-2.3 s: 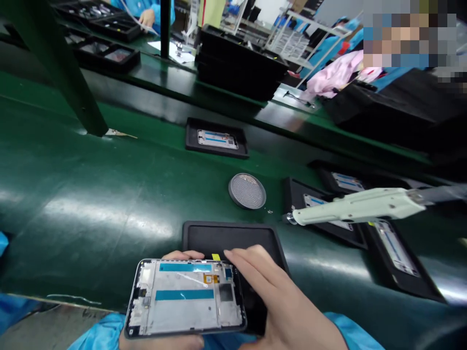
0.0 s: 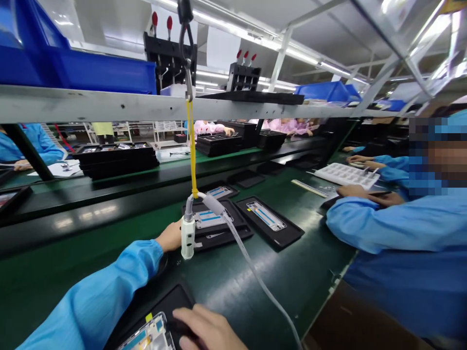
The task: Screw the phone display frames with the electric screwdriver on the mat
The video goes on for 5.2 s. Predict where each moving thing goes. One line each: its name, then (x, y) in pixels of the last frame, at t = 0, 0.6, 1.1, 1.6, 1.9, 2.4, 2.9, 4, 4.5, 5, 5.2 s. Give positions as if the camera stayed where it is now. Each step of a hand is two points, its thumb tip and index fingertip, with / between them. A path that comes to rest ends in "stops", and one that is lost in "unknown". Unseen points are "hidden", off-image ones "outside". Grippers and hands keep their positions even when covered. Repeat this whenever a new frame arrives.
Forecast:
phone display frame with blue strips: (148, 337) outside outside outside outside outside outside outside stops
white electric screwdriver: (188, 236) (188, 236) (188, 236) (188, 236) (188, 236) (188, 236) (188, 236) (192, 241) (176, 285) outside outside
black tweezers: hidden (10, 349) outside outside outside outside outside hidden hidden hidden hidden
left hand: (192, 230)/(190, 225) outside outside outside outside outside outside/(136, 344) outside/(143, 341) outside/(144, 342) outside outside
right hand: (185, 348)/(169, 318) (160, 316)/(156, 315) outside outside outside (160, 331)/(155, 334) (159, 318)/(157, 333) (179, 263)/(186, 245) unknown

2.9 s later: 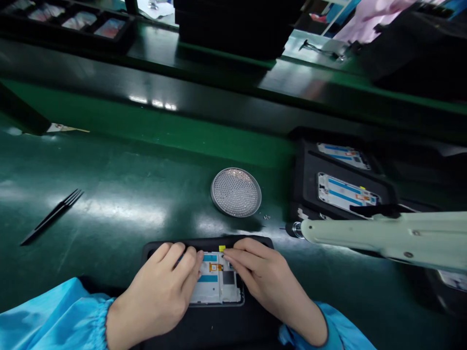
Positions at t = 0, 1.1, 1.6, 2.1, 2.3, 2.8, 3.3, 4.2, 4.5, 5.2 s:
white electric screwdriver: (390, 237) (431, 242) (402, 335) hidden hidden hidden outside outside outside (244, 297)
left hand: (190, 276)/(203, 253) (207, 303)/(209, 255) (207, 304)/(211, 257) (203, 320)/(211, 283) outside/(214, 306) (205, 314)/(211, 315) (201, 302)/(205, 311) (203, 302)/(206, 304) (196, 305)/(203, 293) (209, 308)/(217, 279)
right hand: (233, 252)/(223, 257) (320, 237)/(340, 216) unknown

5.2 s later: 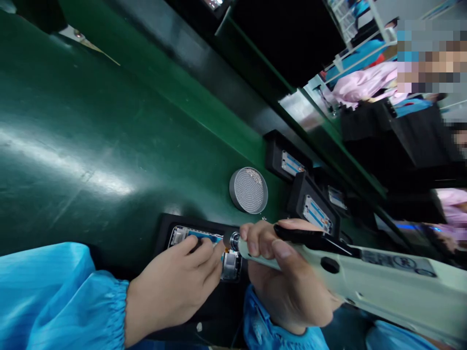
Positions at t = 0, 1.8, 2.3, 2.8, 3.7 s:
phone display frame with blue strips: (206, 253) (210, 266) (209, 267) (212, 267) (224, 274)
white electric screwdriver: (350, 275) hidden hidden (457, 317) (438, 306)
left hand: (213, 282)/(223, 259) (200, 274)/(220, 261) (203, 277)/(209, 281) (205, 275)/(212, 281) (204, 279)/(218, 287)

